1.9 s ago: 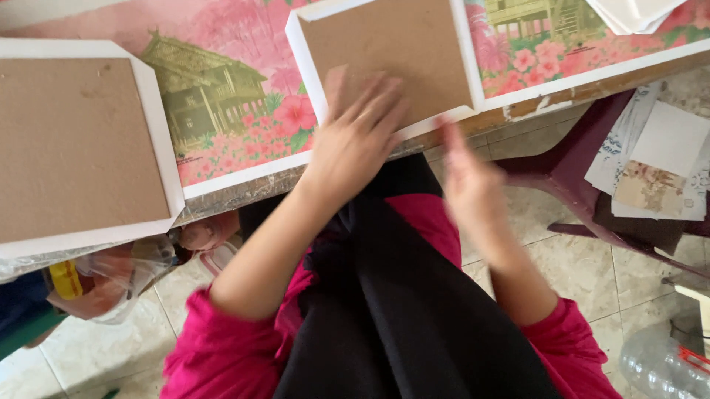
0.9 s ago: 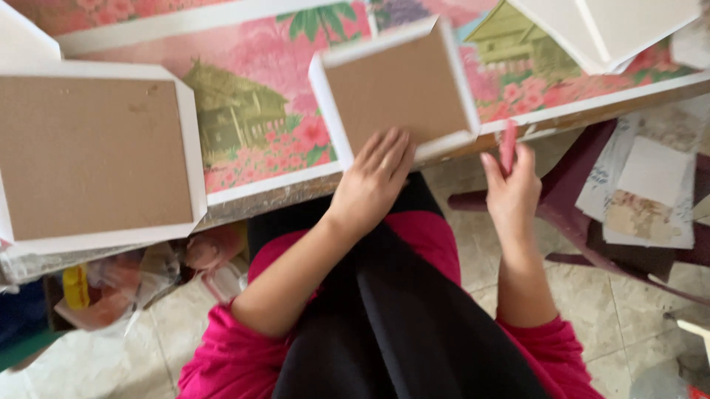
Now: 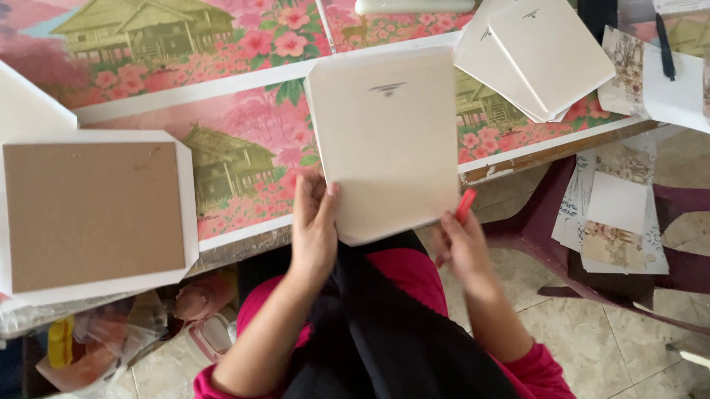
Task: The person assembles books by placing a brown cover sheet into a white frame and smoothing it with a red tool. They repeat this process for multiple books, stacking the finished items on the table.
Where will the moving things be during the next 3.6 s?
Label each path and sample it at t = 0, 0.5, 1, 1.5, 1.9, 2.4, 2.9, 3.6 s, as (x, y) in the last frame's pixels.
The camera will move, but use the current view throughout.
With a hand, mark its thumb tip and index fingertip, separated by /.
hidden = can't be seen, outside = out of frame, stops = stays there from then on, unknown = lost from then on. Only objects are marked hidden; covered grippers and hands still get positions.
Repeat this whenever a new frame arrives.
red smoothing tool: (463, 208) (592, 150) (543, 183) (524, 190) (468, 203) (424, 219) (436, 179) hidden
brown board with white paper cover: (386, 144) (558, 56) (465, 90) stops
brown board with white paper cover: (95, 215) (95, 215) (137, 214) (155, 139) (337, 165) (354, 168) (353, 152) (383, 184)
left hand: (326, 186)/(326, 175) (389, 248)/(392, 236) (197, 296)/(165, 257) (17, 205)/(2, 198) (374, 207)/(375, 198) (362, 217)/(365, 216) (379, 192)/(379, 195) (427, 209)/(442, 184)
right hand: (452, 211)/(445, 201) (561, 118)/(581, 113) (544, 158)/(552, 148) (542, 171)/(537, 150) (447, 209)/(454, 195) (405, 211)/(404, 207) (417, 183)/(434, 178) (440, 231)/(447, 217)

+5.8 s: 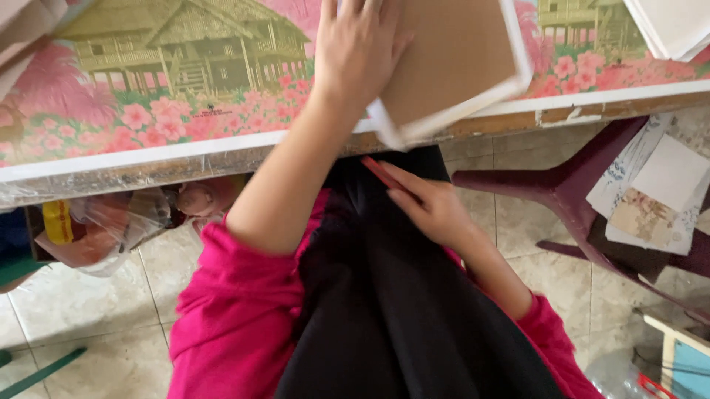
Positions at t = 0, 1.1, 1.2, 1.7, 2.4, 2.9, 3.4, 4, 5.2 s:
red smoothing tool: (385, 177) (490, 174) (539, 138) (542, 154) (494, 99) (387, 144) (376, 197) (516, 175) outside
brown board with white paper cover: hidden (452, 96) (461, 101) (445, 71) (449, 32) (433, 36) (456, 61) (441, 15) outside
right hand: (394, 193)/(387, 164) (455, 169)/(494, 147) (492, 145)/(537, 126) (517, 163)/(546, 140) (476, 131)/(487, 100) (407, 165)/(404, 138) (376, 210)/(382, 194) (489, 169)/(487, 162) (708, 42)/outside

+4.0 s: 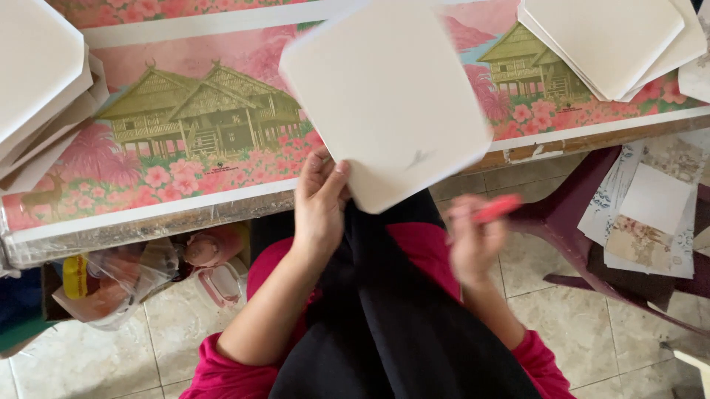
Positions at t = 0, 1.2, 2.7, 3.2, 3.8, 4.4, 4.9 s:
red smoothing tool: (491, 211) (685, 77) (581, 130) (474, 206) (406, 235) (452, 165) (456, 159)
brown board with white paper cover: (386, 100) (630, 37) (611, 70) stops
brown board with white paper cover: hidden hidden hidden (405, 131) (417, 137) (410, 95) (417, 100)
left hand: (341, 166)/(339, 150) (368, 165)/(372, 155) unknown
right hand: (467, 207)/(465, 201) (641, 90)/(652, 94) (564, 129)/(567, 124) (473, 203)/(467, 197) (393, 235)/(410, 215) (460, 187)/(468, 162) (455, 190)/(461, 160)

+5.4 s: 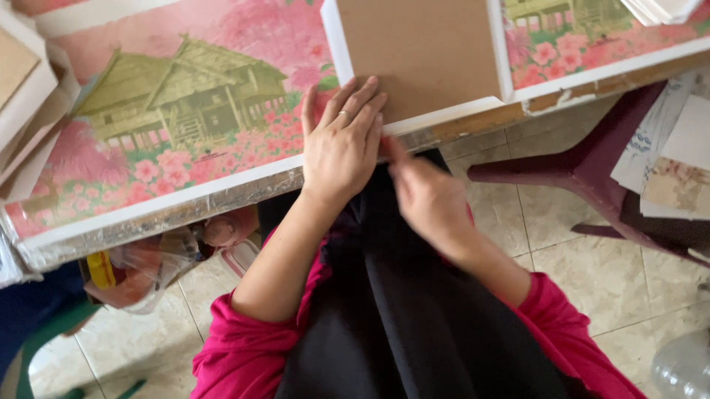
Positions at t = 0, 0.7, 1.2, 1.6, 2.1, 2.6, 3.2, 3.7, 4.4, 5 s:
red smoothing tool: (388, 147) (491, 177) (498, 176) (556, 141) (482, 106) (403, 146) (380, 217) (445, 171) (680, 25) (621, 30)
brown board with white paper cover: (419, 50) (436, 98) (443, 105) (417, 102) (387, 65) (381, 62) (363, 72) (388, 50) outside outside
left hand: (380, 115)/(384, 98) (441, 83)/(432, 71) (482, 109)/(502, 78) (486, 138)/(487, 90) (438, 109)/(460, 64) (386, 151)/(420, 74) (380, 123)/(393, 90) (379, 123)/(357, 102) (410, 172)/(418, 162) (216, 128)/(221, 101)
right hand: (402, 166)/(401, 138) (480, 189)/(475, 173) (458, 179)/(481, 160) (538, 164)/(555, 129) (480, 126)/(488, 97) (424, 168)/(421, 133) (375, 234)/(366, 205) (426, 176)/(412, 167) (641, 19)/(658, 10) (589, 37)/(600, 18)

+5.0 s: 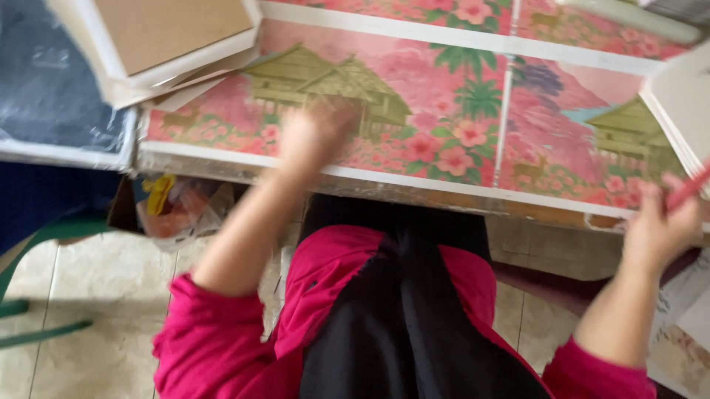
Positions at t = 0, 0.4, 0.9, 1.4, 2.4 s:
red smoothing tool: (686, 191) (675, 207) (672, 228) (625, 224) (532, 215)
brown board with white paper cover: (177, 24) (189, 26) (289, 32) (513, 181) (511, 140)
left hand: (339, 125)/(356, 107) (233, 64)/(237, 42) outside/(174, 14) (557, 243)/(553, 244) (525, 197)/(564, 178)
right hand: (657, 186)/(671, 175) (659, 202)/(662, 195) (661, 225)/(664, 220) (495, 258)/(500, 248) (548, 238)/(562, 208)

